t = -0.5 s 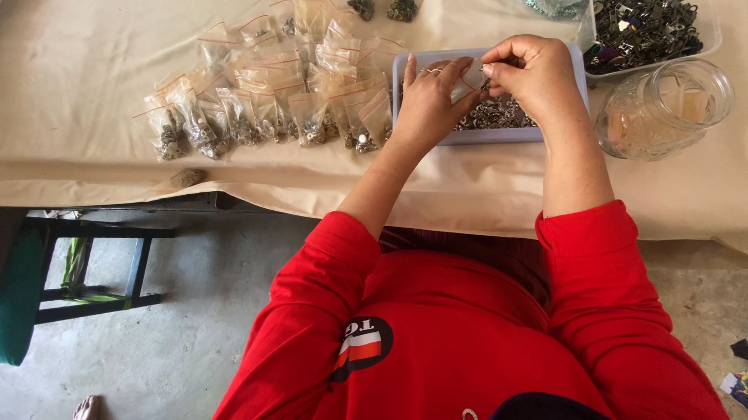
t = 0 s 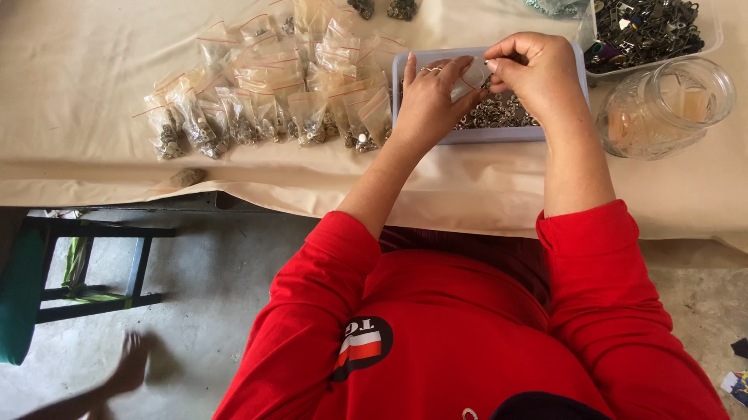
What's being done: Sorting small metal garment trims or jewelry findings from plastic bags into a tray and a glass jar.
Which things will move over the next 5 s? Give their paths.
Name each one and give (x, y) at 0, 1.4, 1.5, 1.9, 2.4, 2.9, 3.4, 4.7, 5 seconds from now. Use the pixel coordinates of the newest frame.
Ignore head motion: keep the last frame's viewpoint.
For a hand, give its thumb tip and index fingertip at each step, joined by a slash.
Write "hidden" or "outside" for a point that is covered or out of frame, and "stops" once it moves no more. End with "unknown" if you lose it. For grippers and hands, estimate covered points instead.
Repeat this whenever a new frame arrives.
handful of small metal trims: hidden hidden hidden hidden (511, 75) (528, 70) (521, 71) (525, 64) (515, 72)
right hand: (493, 63)/(487, 60) (492, 64)/(477, 56) (498, 62)/(488, 54) (489, 124)/(488, 109) (505, 80)/(503, 76) (536, 52)/(534, 51) (518, 63)/(518, 57) (525, 54)/(524, 40) (515, 68)/(516, 55)

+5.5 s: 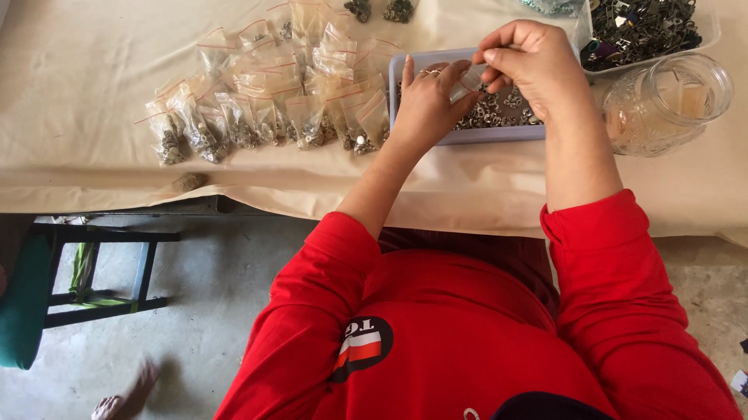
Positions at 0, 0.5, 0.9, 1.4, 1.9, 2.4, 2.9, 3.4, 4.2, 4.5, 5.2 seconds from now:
right hand: (485, 56)/(483, 49) (480, 61)/(481, 56) (502, 54)/(492, 43) (496, 56)/(472, 35) (485, 56)/(465, 35) (492, 93)/(481, 86) (476, 125)/(483, 118) (491, 95)/(485, 90) (490, 68)/(481, 62) (495, 68)/(487, 62) (490, 101)/(485, 101)

